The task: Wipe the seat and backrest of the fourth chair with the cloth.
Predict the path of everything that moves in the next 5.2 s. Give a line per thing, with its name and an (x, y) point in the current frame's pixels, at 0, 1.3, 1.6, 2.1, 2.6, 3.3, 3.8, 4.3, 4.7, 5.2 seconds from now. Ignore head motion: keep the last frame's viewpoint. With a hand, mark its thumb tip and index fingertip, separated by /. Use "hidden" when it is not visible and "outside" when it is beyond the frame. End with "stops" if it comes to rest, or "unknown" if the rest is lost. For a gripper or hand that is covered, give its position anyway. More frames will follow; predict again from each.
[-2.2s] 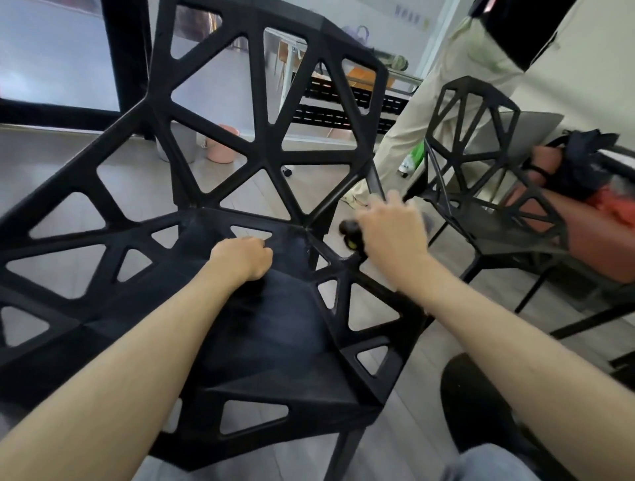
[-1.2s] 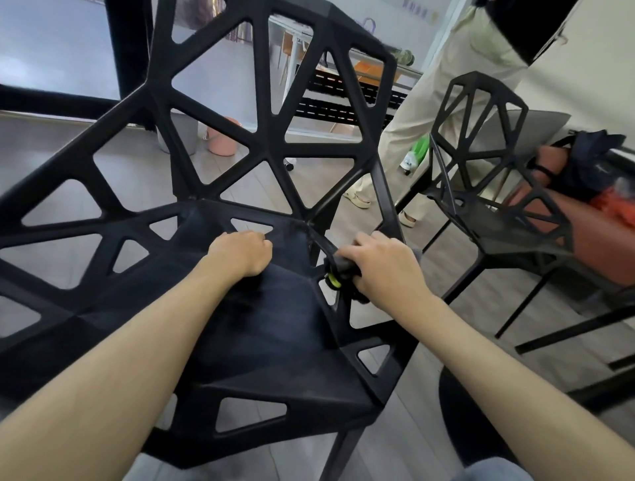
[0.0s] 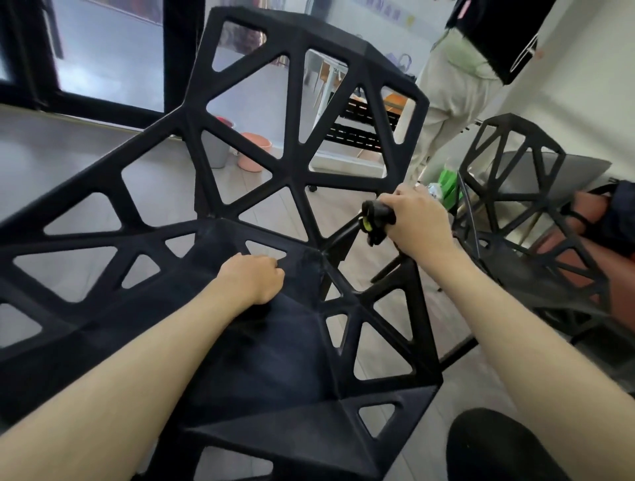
dark gray cloth with yellow lining: (378, 218) (369, 198) (330, 224) (318, 284) (316, 293) (338, 294) (341, 304) (397, 358) (353, 303) (351, 333)
left hand: (272, 264)/(270, 272) (276, 271)/(268, 263) (276, 270)/(267, 260) (278, 269)/(271, 255) (277, 270)/(270, 255) (274, 269)/(268, 258) (274, 272)/(268, 261) (273, 268)/(269, 263) (276, 267)/(271, 264) (281, 270)/(269, 270)
right hand: (390, 219)/(379, 208) (381, 187)/(371, 179) (348, 220)/(340, 213) (331, 275)/(322, 276) (328, 281)/(321, 277) (364, 304)/(355, 298) (370, 315)/(361, 306) (420, 391)/(410, 364) (377, 309)/(367, 300) (366, 376)/(364, 336)

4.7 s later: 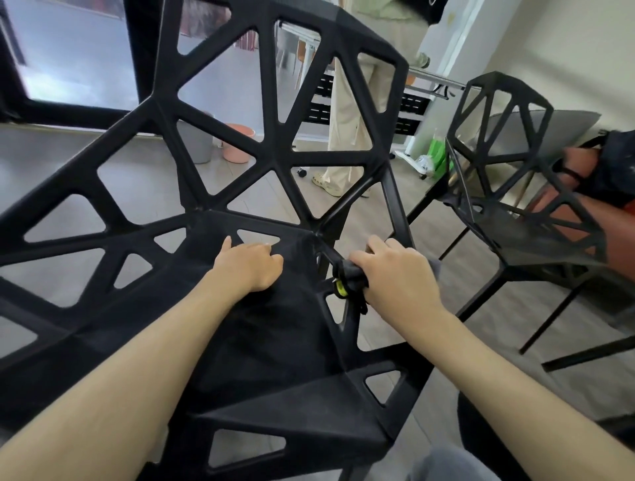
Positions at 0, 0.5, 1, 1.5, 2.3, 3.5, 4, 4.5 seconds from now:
dark gray cloth with yellow lining: (350, 279) (352, 309) (399, 230) (343, 160) (365, 19) (344, 39) (377, 120) (307, 149)
left hand: (270, 253)/(265, 250) (275, 255)/(264, 257) (308, 172)/(305, 159) outside outside/(332, 27) outside/(340, 14) outside/(341, 16) outside/(341, 17)
right hand: (375, 283)/(364, 275) (371, 348)/(365, 310) (398, 246)/(401, 223) (330, 110)/(340, 186) (360, 27)/(379, 16) (328, 39)/(353, 33) (361, 120)/(382, 115) (296, 139)/(318, 151)

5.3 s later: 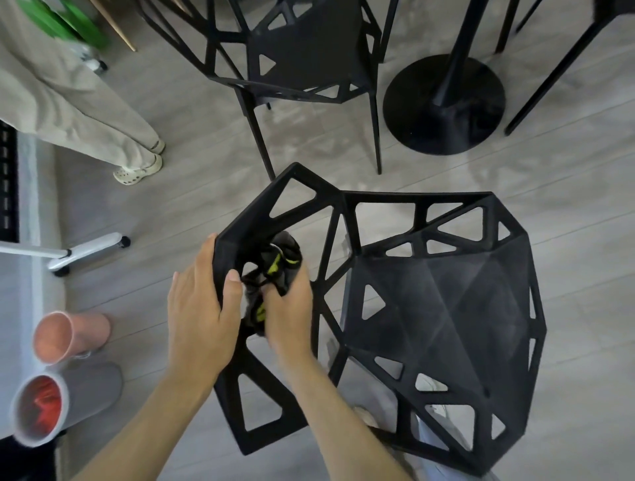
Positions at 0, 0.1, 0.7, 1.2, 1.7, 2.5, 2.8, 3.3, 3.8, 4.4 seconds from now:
dark gray cloth with yellow lining: (273, 270) (262, 263) (351, 267) (347, 220) (351, 270) (246, 403) (249, 391) (329, 421) (535, 407) outside
black geometric lattice chair: (397, 305) (397, 305) (397, 305) (397, 305) (397, 305) (377, 331) (382, 326) (427, 318) (483, 259) (596, 197)
left hand: (228, 271)/(219, 236) (228, 271)/(221, 236) (225, 272)/(218, 237) (226, 269)/(218, 237) (226, 269)/(219, 239) (237, 271)/(226, 235) (261, 241)/(257, 205) (344, 236)/(336, 182) (395, 225)/(380, 174) outside/(571, 263)
right hand: (265, 282)/(274, 255) (249, 281)/(256, 252) (347, 271)/(355, 259) (341, 228)/(350, 211) (345, 277)/(348, 266) (211, 420)/(241, 389) (234, 401)/(263, 366) (332, 431)/(347, 398) (518, 427)/(559, 416) outside

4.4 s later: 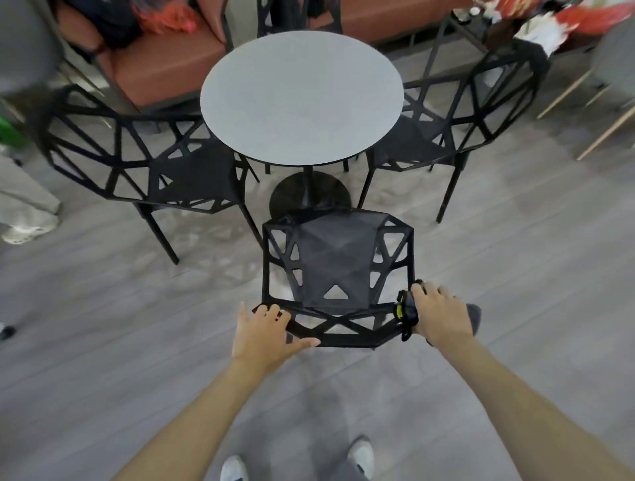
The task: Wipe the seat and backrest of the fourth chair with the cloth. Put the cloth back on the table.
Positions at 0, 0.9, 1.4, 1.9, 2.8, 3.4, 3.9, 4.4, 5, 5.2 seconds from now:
dark gray cloth with yellow lining: (411, 312) (434, 291) (458, 247) (524, 233) (543, 105) (456, 68) (423, 44) (413, 27) (384, 64) (390, 73)
black geometric lattice chair: (337, 276) (344, 270) (351, 258) (348, 253) stops
left hand: (317, 336)/(285, 316) (371, 339)/(322, 310) (418, 296)/(363, 283) (442, 249)/(423, 234) (521, 92)/(509, 115) (431, 24)/(431, 13) (413, 48)/(398, 26) (419, 40)/outside (398, 78)/(382, 78) (388, 84)/(380, 78)
right hand: (412, 325)/(419, 298) (463, 311)/(443, 289) (469, 265)/(456, 254) (520, 229)/(528, 212) (555, 84)/(542, 80) (470, 79)/(458, 83) (417, 35)/(413, 41) (395, 24)/(396, 39) (385, 49)/(379, 64) (388, 65)/(387, 67)

